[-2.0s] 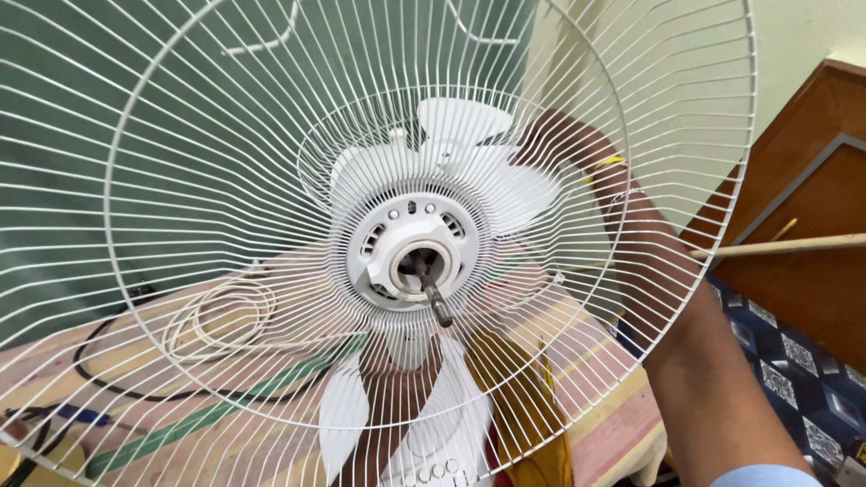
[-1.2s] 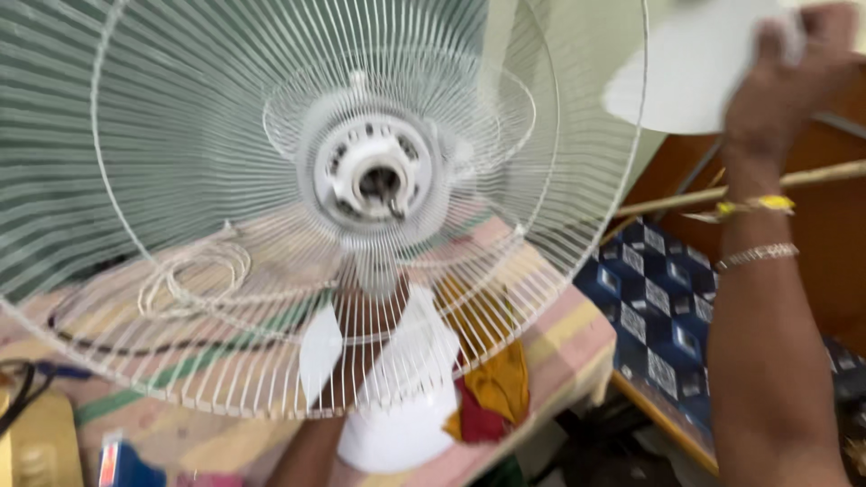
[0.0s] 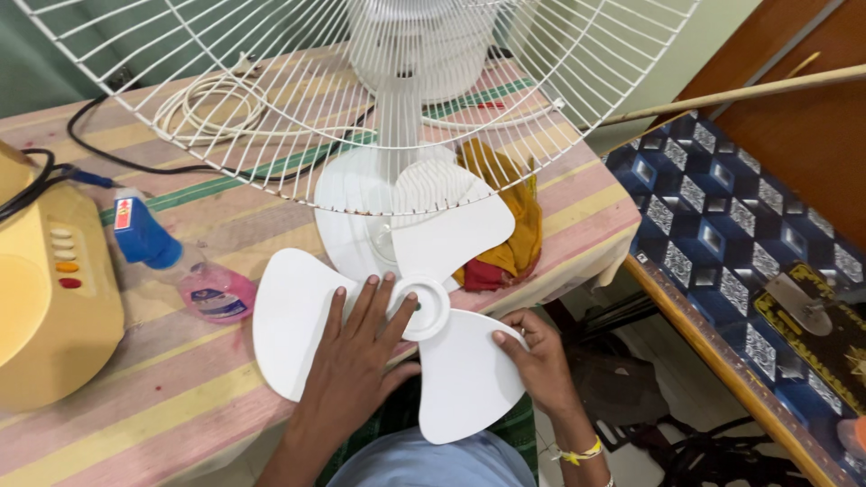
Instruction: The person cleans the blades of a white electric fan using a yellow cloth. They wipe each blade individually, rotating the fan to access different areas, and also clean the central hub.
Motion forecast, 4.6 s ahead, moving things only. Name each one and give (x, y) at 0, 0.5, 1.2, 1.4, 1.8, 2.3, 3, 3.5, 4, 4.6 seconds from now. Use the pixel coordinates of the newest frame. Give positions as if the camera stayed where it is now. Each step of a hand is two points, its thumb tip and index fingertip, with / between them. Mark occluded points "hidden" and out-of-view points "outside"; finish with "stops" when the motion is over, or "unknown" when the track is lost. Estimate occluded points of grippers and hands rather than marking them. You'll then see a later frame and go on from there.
yellow and red cloth: (503, 230) (498, 234) (483, 292) (458, 292) (554, 279) (595, 320) (582, 323) (665, 340) (609, 328) (550, 308)
pink spray bottle with blue nozzle: (189, 271) (189, 271) (189, 271) (182, 268) (68, 334) (354, 359) (249, 454) (378, 436) (156, 292) (175, 272)
left hand: (417, 367)/(409, 295) (407, 351)/(403, 295) (210, 276)/(68, 260) (199, 238)/(143, 196) (113, 287)/(88, 268) (420, 317)/(390, 311) (319, 397)/(298, 393) (435, 412)/(418, 379) (157, 244)/(131, 233) (233, 367)/(186, 367)
right hand: (493, 334)/(494, 333) (509, 206)/(521, 184) (505, 282)/(507, 249) (477, 279)/(474, 254) (584, 305)/(577, 275) (644, 337)/(656, 289) (621, 333)/(622, 292) (701, 365)/(689, 348) (651, 322)/(646, 307) (553, 326)/(554, 297)

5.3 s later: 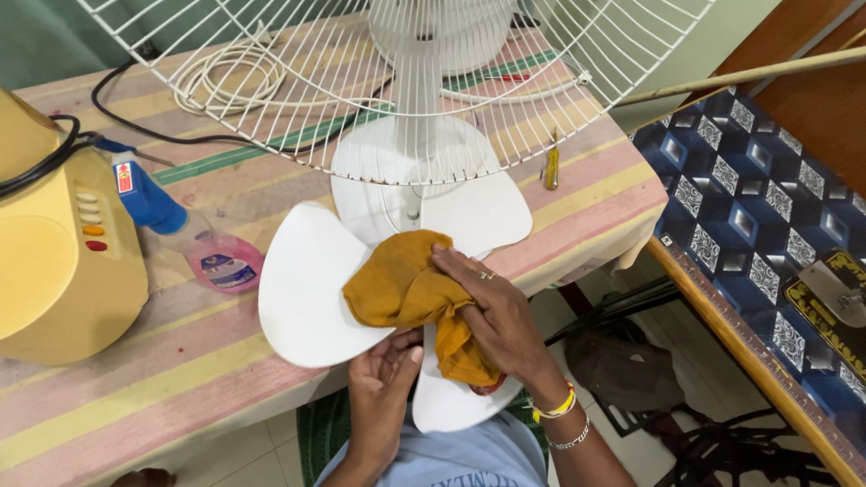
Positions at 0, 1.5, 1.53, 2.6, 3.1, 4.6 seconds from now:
white three-blade fan propeller: (413, 308) (418, 283) (418, 283) (421, 291) stops
yellow and red cloth: (422, 298) (451, 230) (452, 229) (452, 236) (498, 243) (486, 227)
left hand: (419, 348)/(407, 321) (407, 387)/(395, 376) (414, 377)/(394, 353) (451, 322)/(418, 264) stops
right hand: (470, 310)/(437, 254) (459, 263)/(435, 217) (460, 264)/(435, 218) (456, 276)/(422, 235) (519, 278)/(498, 236) (487, 244)/(496, 194)

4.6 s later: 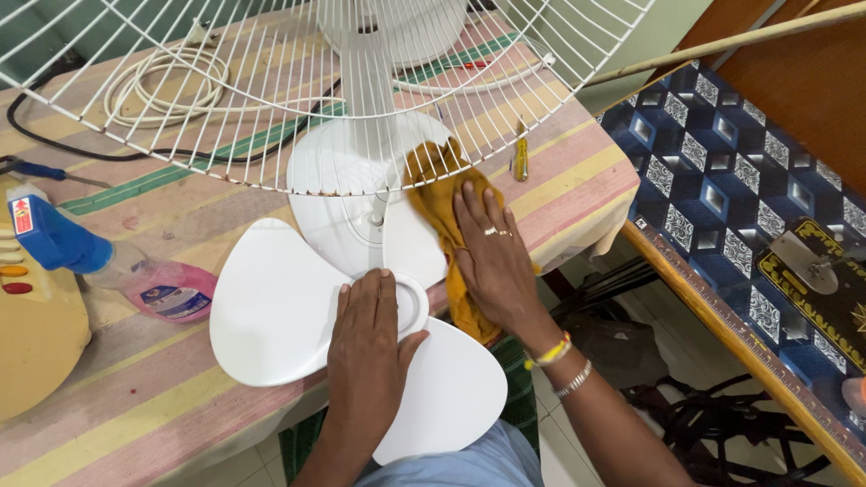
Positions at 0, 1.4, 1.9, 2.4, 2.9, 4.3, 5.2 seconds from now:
white three-blade fan propeller: (394, 304) (391, 307) (365, 298) (367, 301) (368, 300) (369, 308) (372, 306)
yellow and red cloth: (453, 230) (445, 241) (546, 220) (457, 237) (440, 245) (443, 276) (459, 247)
left hand: (424, 335)/(383, 273) (426, 324)/(376, 278) (415, 305)/(344, 259) (395, 337)/(383, 263) (413, 320)/(362, 263) stops
right hand: (456, 248)/(461, 195) (434, 296)/(404, 269) (557, 233)/(546, 217) (481, 254)/(453, 211) (424, 266)/(405, 210) (432, 314)/(413, 267) (421, 233)/(412, 192)

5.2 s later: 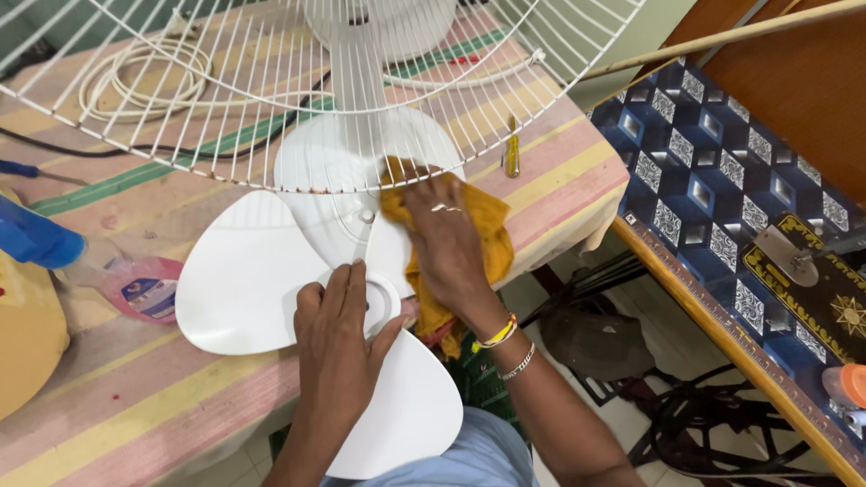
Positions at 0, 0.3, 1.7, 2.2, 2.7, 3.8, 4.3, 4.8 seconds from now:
white three-blade fan propeller: (365, 304) (366, 308) (362, 315) (365, 308) (378, 303) (378, 307) (375, 307) (372, 288)
yellow and red cloth: (453, 243) (442, 268) (502, 273) (573, 280) (452, 286) (467, 288) (462, 282) (633, 321)
left hand: (403, 321)/(360, 262) (405, 323)/(360, 264) (385, 362)/(352, 261) (360, 358)/(364, 245) (406, 333)/(342, 269) (392, 336)/(356, 282) (393, 333)/(351, 280) (409, 317)/(358, 254)
right hand: (415, 229)/(405, 188) (410, 307)/(396, 262) (536, 240)/(527, 214) (629, 254)/(614, 222) (398, 309)/(370, 262) (407, 328)/(384, 315) (410, 326)/(404, 310) (672, 335)/(667, 329)

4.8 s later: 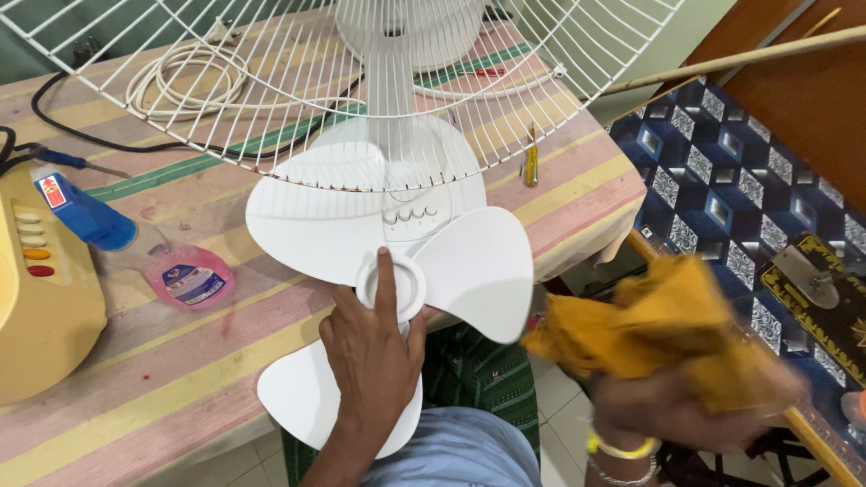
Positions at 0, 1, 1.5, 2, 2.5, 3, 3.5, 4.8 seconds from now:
white three-blade fan propeller: (391, 285) (392, 301) stops
yellow and red cloth: (643, 325) (494, 233) (487, 276) (475, 240) (491, 254) (483, 324) (472, 247) (466, 283)
left hand: (425, 314)/(379, 251) (427, 315)/(391, 265) (423, 313)/(390, 267) (422, 313)/(389, 266) (422, 310)/(389, 266) (428, 312)/(390, 266) (424, 333)/(377, 265) (422, 333)/(380, 269)
right hand: (681, 339)/(677, 334) (454, 240)/(456, 189) (476, 306)/(470, 258) (442, 229)/(433, 181) (467, 226)/(472, 182) (501, 319)/(493, 286) (448, 221)/(454, 190) (473, 297)/(460, 269)

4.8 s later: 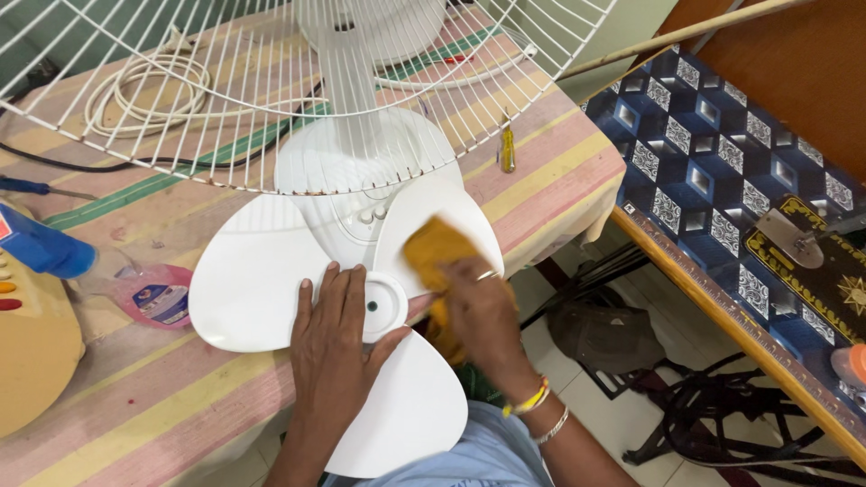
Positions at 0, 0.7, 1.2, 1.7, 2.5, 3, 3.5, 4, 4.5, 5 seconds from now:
yellow and red cloth: (447, 277) (409, 267) (450, 266) (422, 257) (430, 251) (433, 260) (467, 277) (475, 272) (457, 272) (489, 287)
right hand: (455, 291)/(439, 264) (411, 279)/(378, 257) (460, 213)/(459, 191) (413, 210)/(400, 191) (419, 281)/(392, 236) (413, 280)/(390, 234) (472, 244)/(469, 199) (449, 231)/(441, 185) (436, 243)/(423, 191) (473, 261)/(470, 220)

